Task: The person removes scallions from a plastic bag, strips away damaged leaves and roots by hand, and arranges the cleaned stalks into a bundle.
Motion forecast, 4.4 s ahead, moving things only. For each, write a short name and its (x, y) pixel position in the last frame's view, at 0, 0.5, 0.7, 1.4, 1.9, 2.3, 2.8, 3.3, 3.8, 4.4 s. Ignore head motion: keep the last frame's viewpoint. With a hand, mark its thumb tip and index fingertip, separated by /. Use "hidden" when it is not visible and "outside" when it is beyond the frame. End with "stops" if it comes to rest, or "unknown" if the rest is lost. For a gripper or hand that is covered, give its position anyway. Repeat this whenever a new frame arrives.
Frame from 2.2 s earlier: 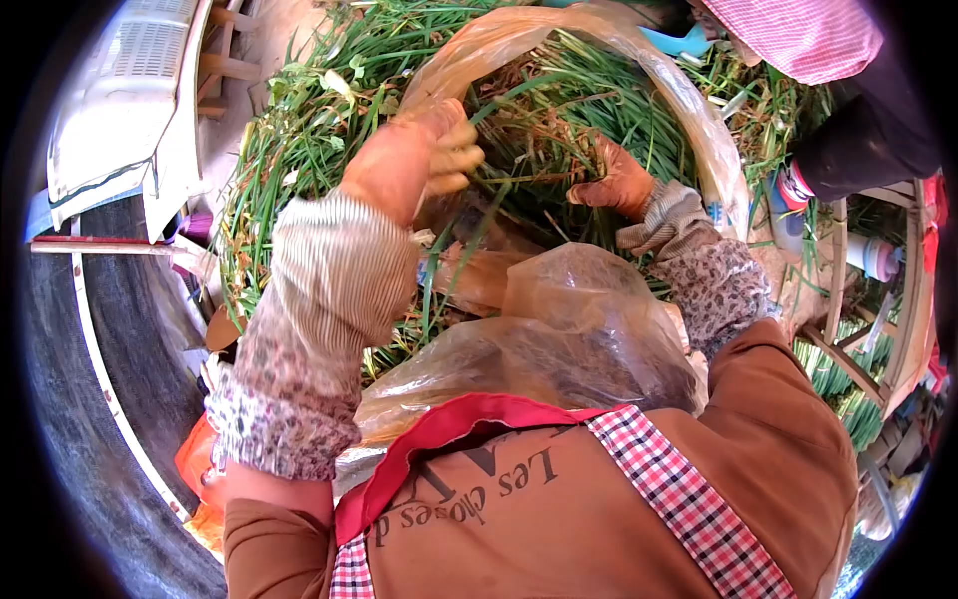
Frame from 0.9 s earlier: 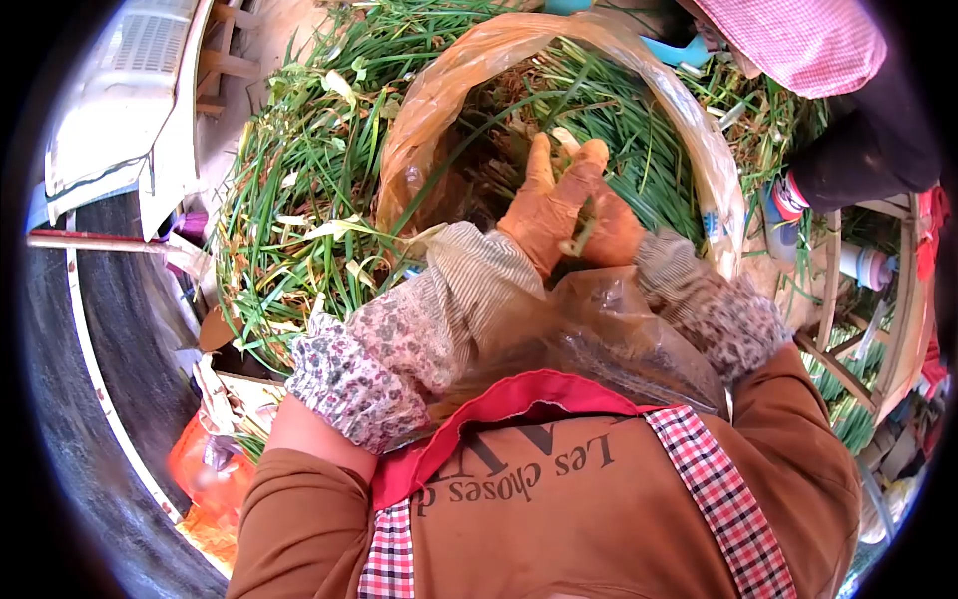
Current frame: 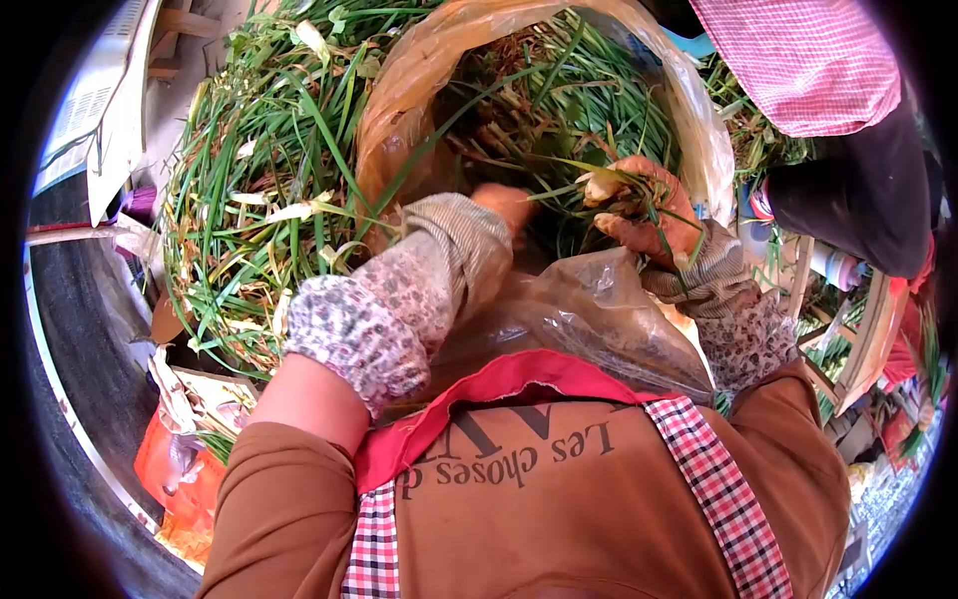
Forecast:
bunch of green scallions: (606, 195) (595, 241) (624, 278) (811, 446) outside outside outside outside outside outside
clump of leafy green weeds: hidden hidden hidden (514, 165) hidden hidden outside outside hidden hidden
left hand: (537, 207)/(532, 201) (567, 161)/(549, 143) (499, 165)/(493, 150) (500, 186)/(475, 158) unknown
right hand: (606, 227)/(603, 182) (581, 276)/(573, 239) (645, 322)/(650, 272) (855, 447)/(886, 418) unknown

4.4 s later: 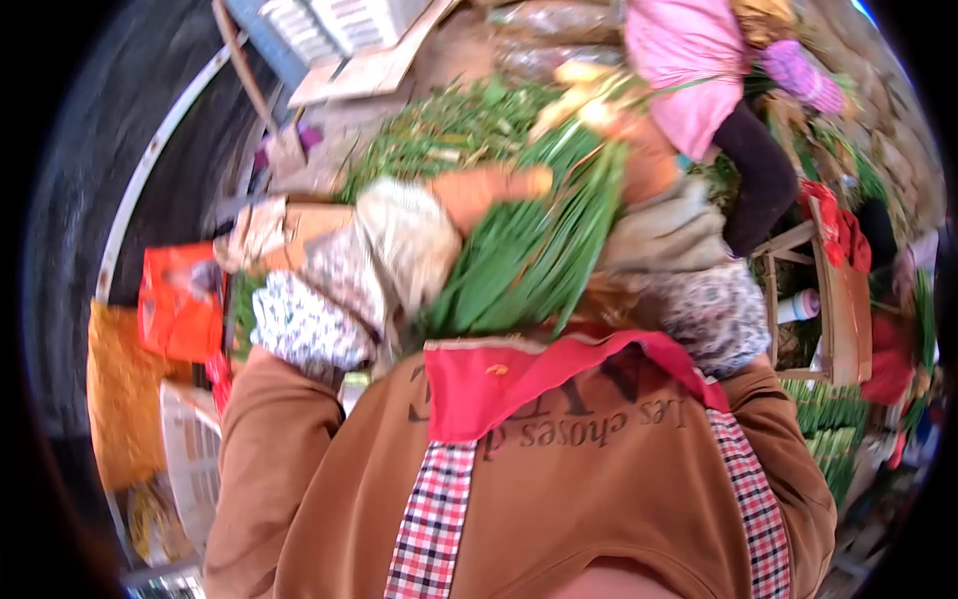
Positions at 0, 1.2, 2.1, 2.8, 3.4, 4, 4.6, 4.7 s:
bunch of green scallions: (539, 232) (783, 150) (769, 150) (761, 154) (815, 149) (795, 153) (671, 101) (618, 125)
left hand: (527, 172)/(554, 199) (377, 160)/(390, 165) (458, 128)/(444, 91) (588, 195)/(588, 208) (414, 132)/(419, 138) (378, 130)/(379, 143) (554, 29)/outside (563, 43)/(591, 24)
right hand: (620, 103)/(578, 67) (901, 124)/(890, 107) (902, 123)/(883, 96) (898, 118)/(880, 91) unknown

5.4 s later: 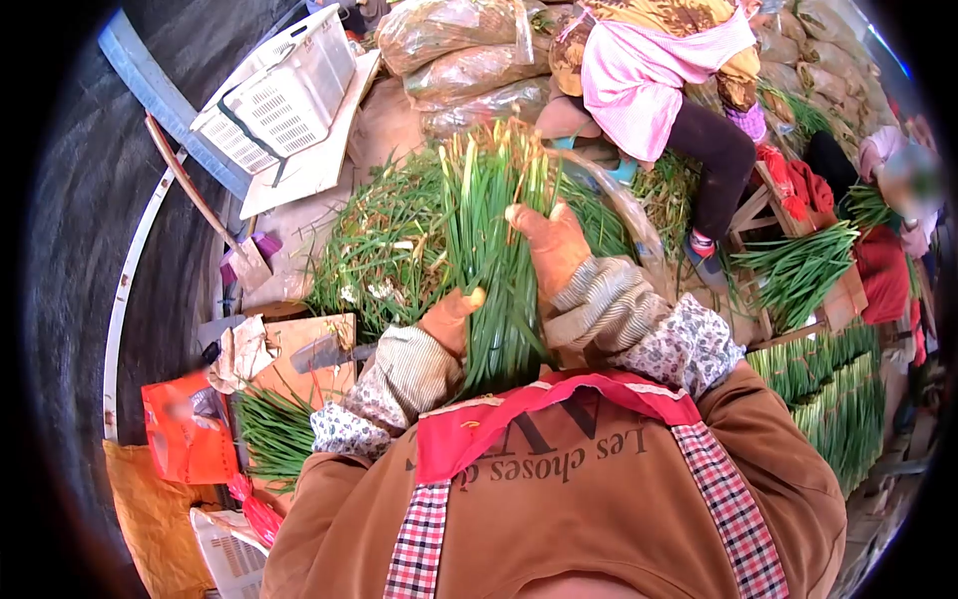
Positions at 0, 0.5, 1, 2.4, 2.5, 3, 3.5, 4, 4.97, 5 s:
bunch of green scallions: (498, 247) (435, 213) (417, 187) (270, 235) (258, 224) (396, 380) (406, 385) (399, 392) stops
left hand: (494, 296)/(526, 269) (441, 183)/(448, 182) (419, 289)/(421, 276) (166, 174)/(161, 129) (164, 185)/(164, 142) (359, 470)/(339, 449) (381, 463)/(364, 446) (393, 463)/(375, 444) stops
right hand: (513, 209)/(509, 193) (429, 271)/(423, 247) (382, 256)/(370, 240) (472, 258)/(481, 243) (458, 262)/(458, 267) (432, 277)/(413, 288) (484, 170)/(461, 184) (436, 337)/(422, 326) (404, 357)/(418, 351) (404, 355)/(413, 351)

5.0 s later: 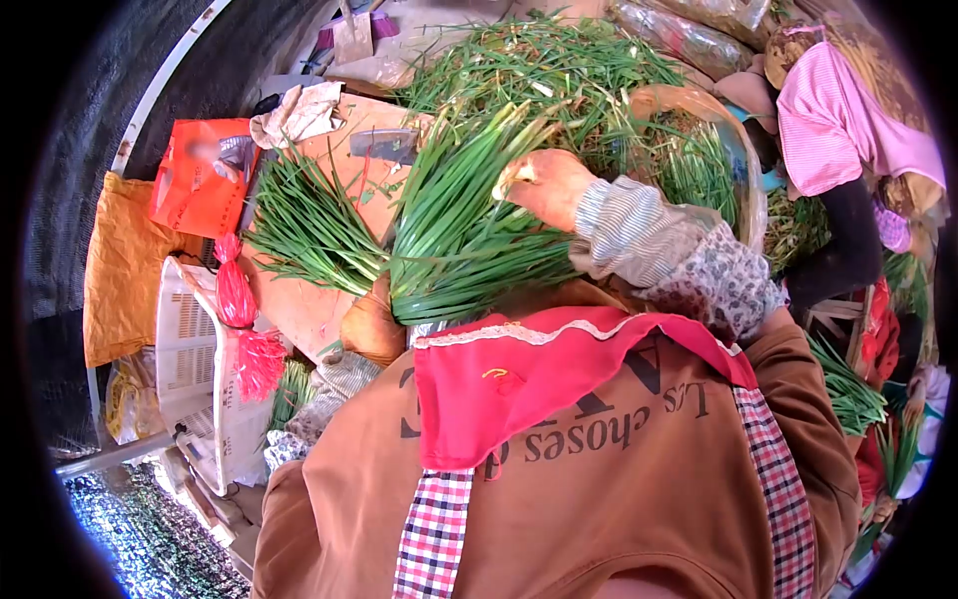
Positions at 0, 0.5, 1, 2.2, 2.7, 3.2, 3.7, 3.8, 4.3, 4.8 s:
bunch of green scallions: (464, 228) (474, 229) (469, 231) (467, 229) (473, 227) (487, 230) (447, 205) (440, 142) outside (478, 259)
left hand: (412, 300)/(394, 267) (408, 297)/(395, 271) (404, 297)/(395, 279) (392, 299)/(387, 268) (404, 293)/(397, 262) (414, 297)/(407, 263) (337, 233)/(356, 186) (306, 143)/(345, 102) outside (420, 404)/(432, 368)
right hand: (502, 191)/(510, 193) (561, 174)/(561, 162) (553, 119)/(552, 110) (596, 16)/(608, 7) (520, 122)/(499, 121) (675, 5)/(664, 10) (580, 157)/(567, 157) (625, 115)/(619, 116) (664, 150)/(652, 153) (576, 155)/(556, 147)

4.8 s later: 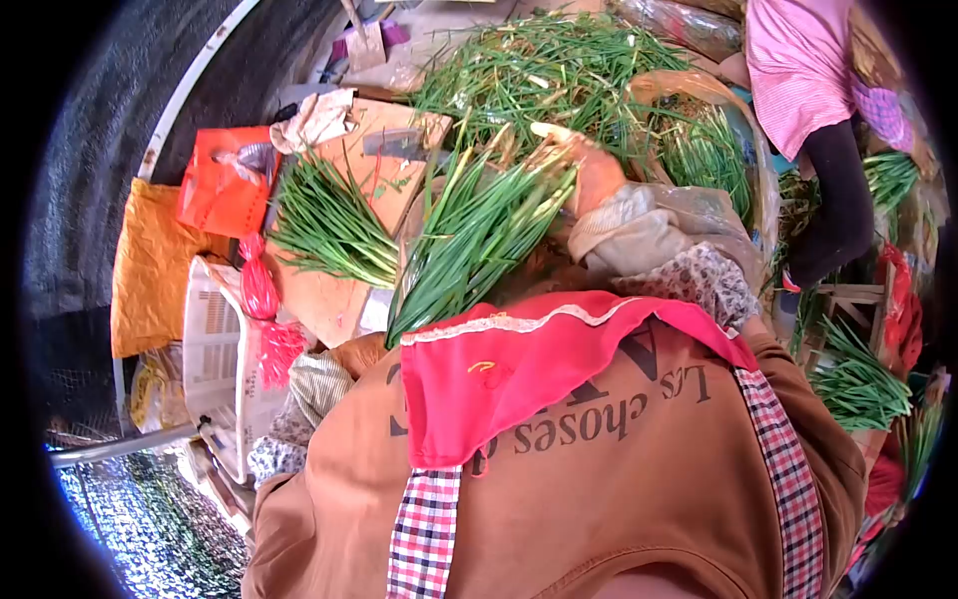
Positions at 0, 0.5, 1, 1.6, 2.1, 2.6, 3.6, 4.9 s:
bunch of green scallions: (472, 240) (465, 236) (455, 238) (462, 242) (459, 247) (456, 246) (467, 247) (449, 244)
right hand: (564, 136)/(545, 132) (492, 144)/(525, 103) (553, 44)/(542, 53) (541, 183)/(525, 173) (498, 175)/(480, 137) outside (565, 110)/(580, 67) (552, 270)/(547, 248)

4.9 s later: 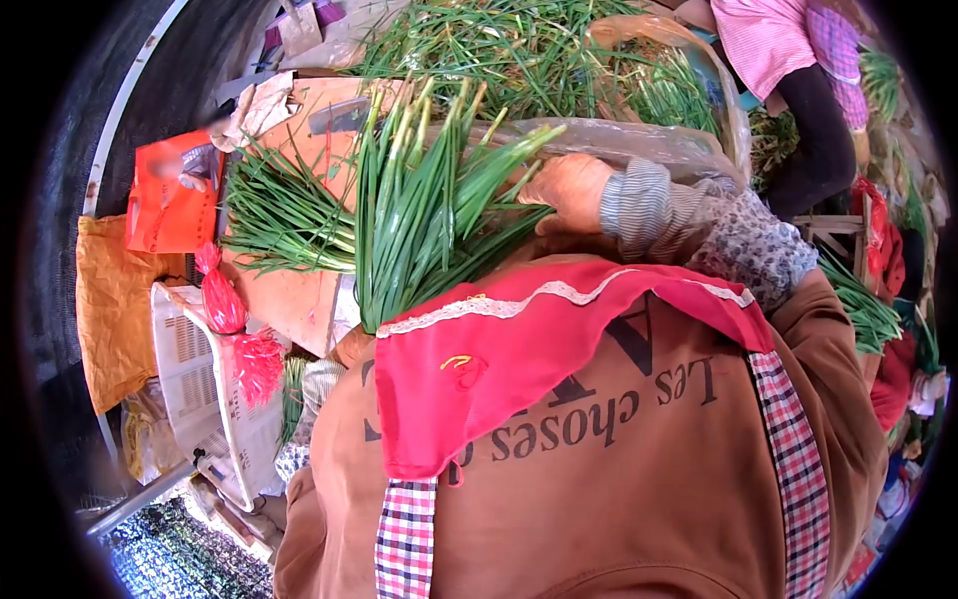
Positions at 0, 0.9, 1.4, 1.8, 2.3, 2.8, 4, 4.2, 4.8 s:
bunch of green scallions: (422, 210) outside outside outside (422, 56) (449, 54) (447, 75) (442, 72) (379, 109)
right hand: (543, 221)/(533, 198) (523, 66)/(509, 55) outside outside outside/(396, 0) (498, 139)/(483, 102) (520, 162)/(501, 181) (502, 178)/(510, 141) (514, 214)/(519, 120)

